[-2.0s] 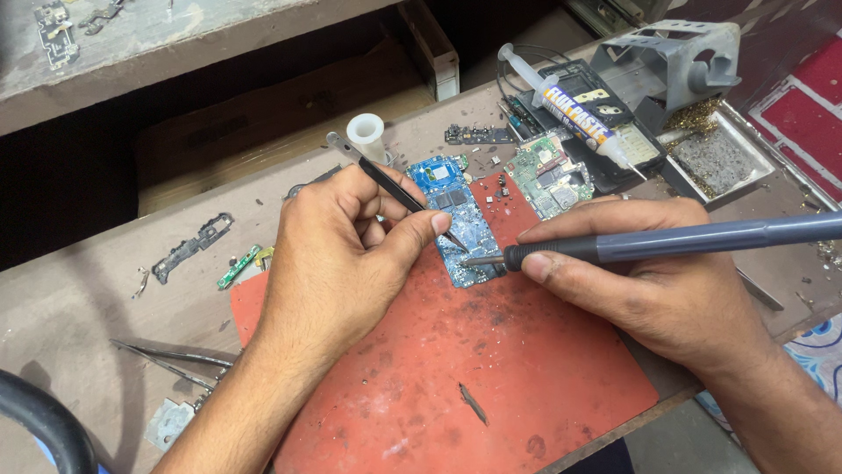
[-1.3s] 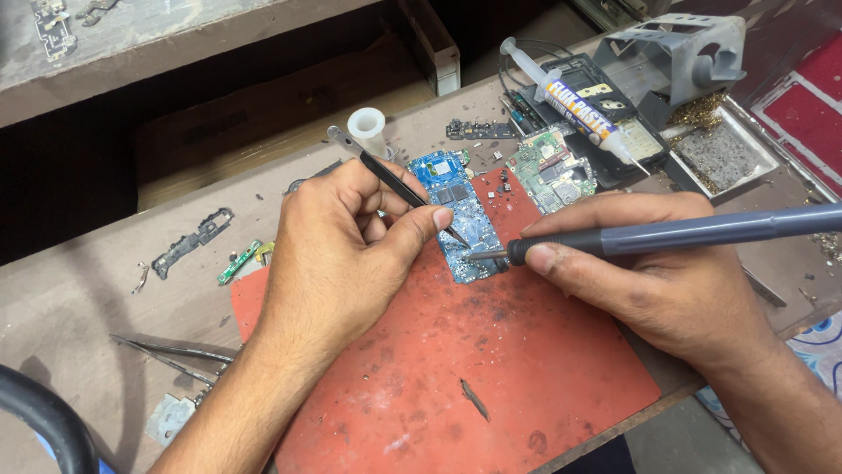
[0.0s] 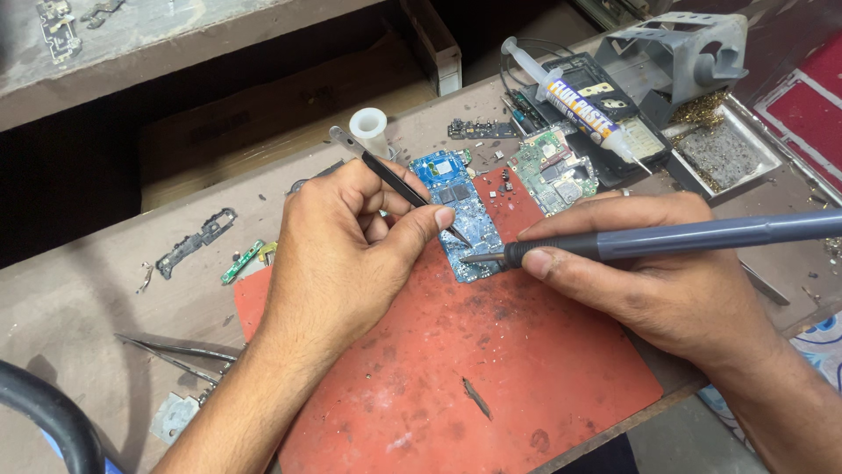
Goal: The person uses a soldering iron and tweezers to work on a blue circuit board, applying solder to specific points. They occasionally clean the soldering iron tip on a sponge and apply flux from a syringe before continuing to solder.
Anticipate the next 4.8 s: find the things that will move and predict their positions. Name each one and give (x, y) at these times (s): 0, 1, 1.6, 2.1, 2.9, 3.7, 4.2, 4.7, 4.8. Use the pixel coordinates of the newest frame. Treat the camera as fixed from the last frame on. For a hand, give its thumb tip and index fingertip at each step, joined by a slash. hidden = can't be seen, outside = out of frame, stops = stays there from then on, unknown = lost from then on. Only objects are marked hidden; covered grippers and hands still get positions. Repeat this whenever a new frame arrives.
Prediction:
blue-grey soldering iron: (654, 241) (654, 241) (656, 241) (667, 232) outside (781, 100) (760, 90) (800, 96) (801, 97)
black tweezers: (399, 184) (398, 182) (398, 183) (399, 184) (407, 149) (582, 63) (587, 62) (612, 52) (619, 48)
left hand: (439, 216)/(421, 217) (437, 216)/(420, 217) (440, 214)/(419, 215) (440, 213)/(422, 214) (451, 180)/(439, 187) (563, 76)/(586, 47) (561, 84)/(594, 43) (576, 72)/(624, 29) (586, 74)/(624, 34)
right hand: (537, 262)/(527, 242) (537, 262)/(528, 242) (539, 263)/(526, 240) (548, 255)/(540, 236) (785, 147)/(769, 126) (678, 93)/(687, 79) (674, 84)/(680, 68) (702, 81)/(709, 56) (706, 89)/(708, 71)

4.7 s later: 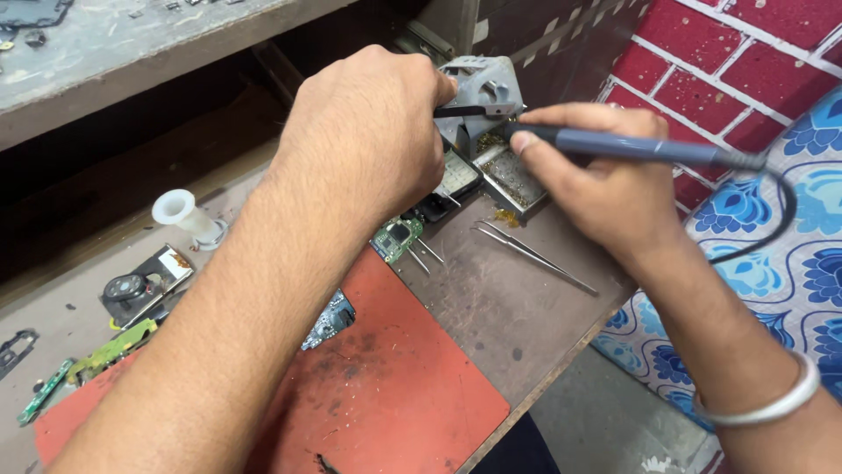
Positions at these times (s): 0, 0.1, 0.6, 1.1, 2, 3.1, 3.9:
blue-grey soldering iron: (599, 144) (600, 143) (624, 135) (651, 140) (662, 134) (692, 113) (669, 191)
black tweezers: (439, 113) (446, 109) (460, 105) (476, 103) (488, 100) (489, 104) (227, 116)
left hand: (408, 135)/(449, 91) (419, 136)/(451, 94) (430, 130)/(468, 87) (443, 129)/(479, 87) (448, 129)/(486, 87) (449, 129)/(492, 78) (248, 138)/(253, 108)
right hand: (519, 135)/(523, 111) (525, 141)/(527, 124) (545, 130)/(552, 115) (563, 127)/(566, 111) (566, 128)/(569, 112) (589, 110)/(590, 100) (564, 162)/(536, 150)

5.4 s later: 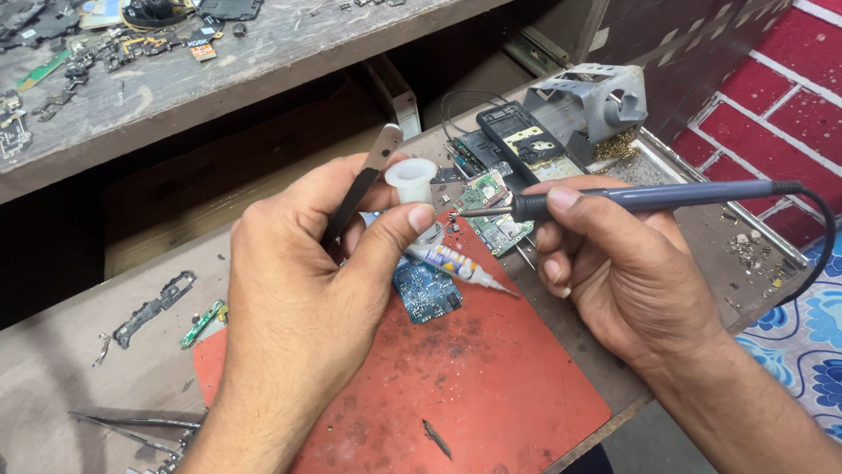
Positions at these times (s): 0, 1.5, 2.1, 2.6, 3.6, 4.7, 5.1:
blue-grey soldering iron: (631, 199) (627, 204) (626, 205) (625, 204) (629, 205) (691, 200) (731, 206)
black tweezers: (350, 201) (360, 207) (360, 206) (360, 207) (267, 178) (422, 262) (407, 225)
flux paste syringe: (437, 255) (437, 255) (437, 255) (437, 255) (437, 255) (435, 257) (421, 210)
white plastic solder spool: (414, 192) (419, 195) (417, 194) (417, 194) (297, 190) (359, 169) (359, 169)
left hand: (419, 216)/(407, 197) (428, 217)/(413, 179) (428, 216)/(410, 168) (424, 221)/(409, 171) (305, 192)/(275, 168) (388, 267)/(434, 233) (397, 236)/(391, 209)
right hand: (567, 195)/(541, 197) (561, 205)/(536, 202) (561, 209)/(534, 208) (560, 209)/(536, 207) (566, 202)/(537, 200) (632, 173)/(603, 165) (664, 166)/(632, 157)

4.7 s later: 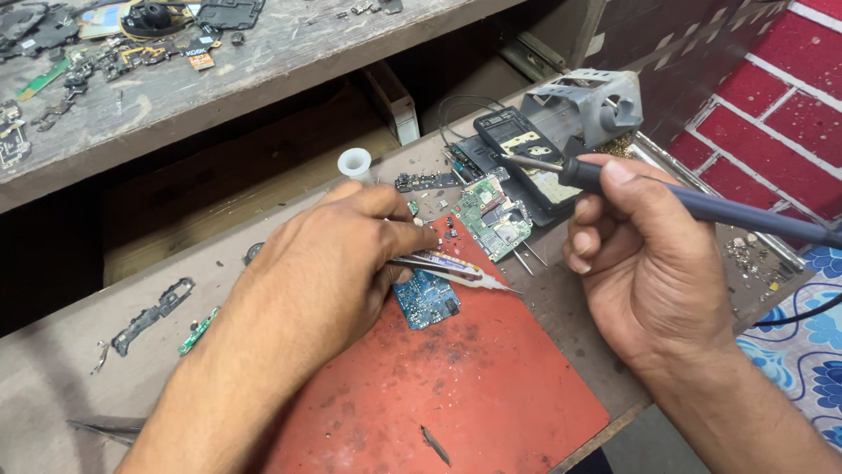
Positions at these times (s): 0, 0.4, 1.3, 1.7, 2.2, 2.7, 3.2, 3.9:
blue-grey soldering iron: (684, 201) (723, 207) (768, 211) (790, 212) (771, 207) (661, 261) (593, 282) (572, 284)
black tweezers: (418, 263) (403, 226) (515, 87) (553, 108) (442, 91) (290, 195) (322, 243) (330, 244)
flux paste syringe: (432, 258) (416, 211) (538, 189) (576, 181) (558, 151) stops
left hand: (385, 268)/(430, 234) (393, 237)/(387, 210) (518, 101)/(524, 99) (577, 100)/(549, 122) (442, 96)/(440, 113) (328, 227)/(327, 209) (354, 284)/(352, 258) (359, 278)/(358, 265)
right hand: (626, 175)/(597, 166) (657, 167)/(626, 159) (716, 155)/(675, 140) (740, 145)/(695, 139) (721, 164)/(691, 134) (537, 255)/(524, 235) (477, 307)/(464, 285) (467, 304)/(461, 289)

